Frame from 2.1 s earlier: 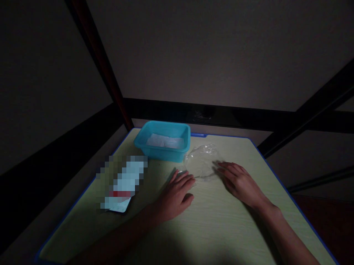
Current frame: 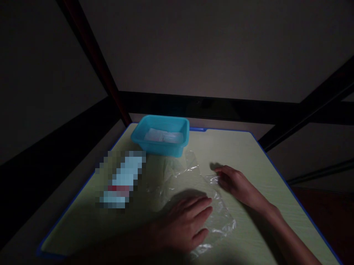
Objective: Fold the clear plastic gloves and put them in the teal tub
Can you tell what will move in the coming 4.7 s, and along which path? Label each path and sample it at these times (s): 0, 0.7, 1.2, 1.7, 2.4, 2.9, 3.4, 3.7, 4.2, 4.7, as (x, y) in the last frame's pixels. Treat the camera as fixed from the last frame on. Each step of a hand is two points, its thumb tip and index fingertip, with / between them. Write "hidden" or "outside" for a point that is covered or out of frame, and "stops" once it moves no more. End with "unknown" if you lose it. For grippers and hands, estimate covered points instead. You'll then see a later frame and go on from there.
clear plastic glove: (195, 197) (194, 199) (203, 205) (204, 204) (220, 184) (221, 183) (219, 181) (217, 180) (216, 177) (213, 171)
left hand: (210, 229)/(214, 211) (212, 252)/(218, 217) outside/(223, 252) outside/(222, 253) (205, 232)/(209, 210) (204, 226)/(208, 201) (206, 232)/(209, 201) (200, 218)/(205, 196) (194, 201)/(198, 188) (194, 212)/(198, 185)
right hand: (219, 178)/(212, 173) (223, 169)/(217, 169) (216, 175)/(209, 174) (195, 206)/(185, 185) (212, 171)/(211, 158) (200, 179)/(194, 166) (203, 156)/(201, 146) (213, 149)/(211, 140) (210, 176)/(202, 163) (209, 196)/(207, 172)

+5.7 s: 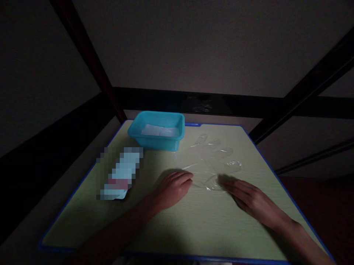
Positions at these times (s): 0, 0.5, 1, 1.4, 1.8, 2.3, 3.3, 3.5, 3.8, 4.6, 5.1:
clear plastic glove: (208, 162) (214, 165) (209, 206) (209, 183) (204, 184) (202, 185) (204, 184) (203, 183) (202, 183) (203, 187) (204, 188)
left hand: (189, 183)/(192, 185) (193, 176)/(197, 179) (193, 167)/(186, 171) (178, 162)/(173, 163) (174, 163)/(169, 153) (191, 184)/(192, 168) (192, 191)/(191, 169) (191, 191)/(191, 169) (191, 191)/(191, 169) (190, 183)/(184, 166) (190, 183)/(187, 163)
right hand: (232, 192)/(216, 188) (254, 184)/(245, 182) (299, 149)/(303, 147) (217, 152)/(219, 149) (224, 158)/(223, 159) (199, 178)/(196, 164) (204, 153)/(201, 147) (198, 149)/(195, 142) (197, 149)/(196, 147) (205, 170)/(203, 166) (197, 178)/(190, 163)

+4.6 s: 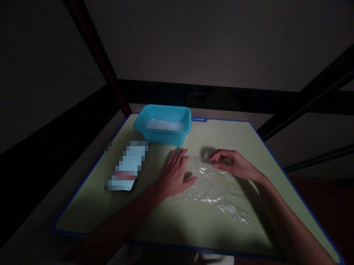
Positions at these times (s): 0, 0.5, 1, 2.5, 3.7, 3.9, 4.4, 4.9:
clear plastic glove: (209, 183) (209, 184) (208, 175) (211, 169) (210, 168) stops
left hand: (195, 178)/(190, 161) (196, 178)/(192, 158) (191, 172)/(192, 158) (209, 205)/(218, 191) (210, 214)/(216, 194) (210, 214)/(217, 194) (192, 172)/(196, 164) (186, 167)/(189, 158)
right hand: (211, 166)/(209, 162) (203, 173)/(196, 158) (206, 166)/(200, 153) (236, 192)/(222, 186) (222, 201)/(213, 178) (222, 200)/(213, 178) (222, 203)/(211, 182) (235, 196)/(226, 183)

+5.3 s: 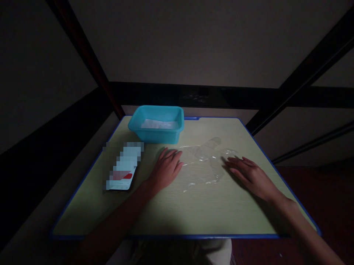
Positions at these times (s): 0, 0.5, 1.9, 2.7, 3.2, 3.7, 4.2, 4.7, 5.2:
clear plastic glove: (202, 163) (206, 169) (210, 175) (209, 174) (211, 178) (210, 176) (211, 174) stops
left hand: (181, 162)/(184, 155) (188, 171)/(188, 172) (198, 183)/(201, 172) (197, 184)/(200, 177) (198, 183)/(199, 178) (197, 182)/(199, 178) (198, 184)/(201, 179) (201, 194)/(209, 190) (200, 194)/(210, 190)
right hand: (231, 170)/(221, 162) (228, 155)/(221, 151) (205, 140)/(204, 131) (207, 129)/(207, 127) (206, 150)/(202, 145) (202, 150)/(199, 140) (216, 140)/(211, 132) (230, 151)/(221, 147) (224, 148)/(218, 140)

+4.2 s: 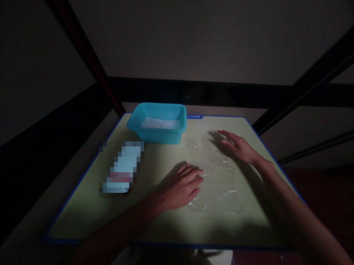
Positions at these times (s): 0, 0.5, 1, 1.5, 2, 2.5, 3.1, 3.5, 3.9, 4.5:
left hand: (200, 189)/(203, 184) (202, 201)/(211, 196) (201, 200)/(213, 196) (202, 201)/(213, 197) (201, 202)/(213, 197) (202, 203)/(214, 203) (208, 219)/(218, 203) (210, 230)/(220, 206) (210, 232)/(222, 209) (208, 222)/(215, 206)
right hand: (220, 141)/(215, 132) (235, 153)/(224, 148) (228, 150)/(222, 141) (227, 149)/(223, 138) (226, 148)/(224, 137) (226, 147)/(224, 138) (218, 144)/(209, 139) (216, 141)/(207, 139) (214, 140)/(209, 133) (200, 144)/(192, 142)

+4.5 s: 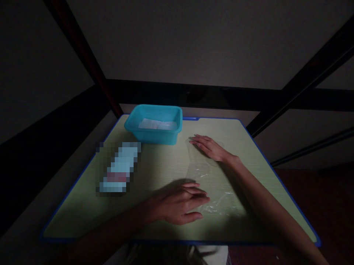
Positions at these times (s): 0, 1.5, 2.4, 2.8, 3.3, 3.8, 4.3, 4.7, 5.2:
clear plastic glove: (209, 175) (205, 172) (206, 170) (205, 170) (205, 166) (204, 170) (205, 174) stops
left hand: (202, 219)/(209, 204) (200, 210)/(207, 205) (188, 181)/(198, 169) (190, 182)/(198, 169) (171, 183)/(191, 166) (192, 180)/(201, 175) stops
right hand: (196, 145)/(188, 143) (187, 141)/(180, 137) (220, 205)/(209, 196) (224, 198)/(208, 189) (225, 192)/(212, 186) (221, 204)/(208, 196) (208, 172)/(206, 175) (216, 172)/(213, 177) (225, 218)/(215, 197)

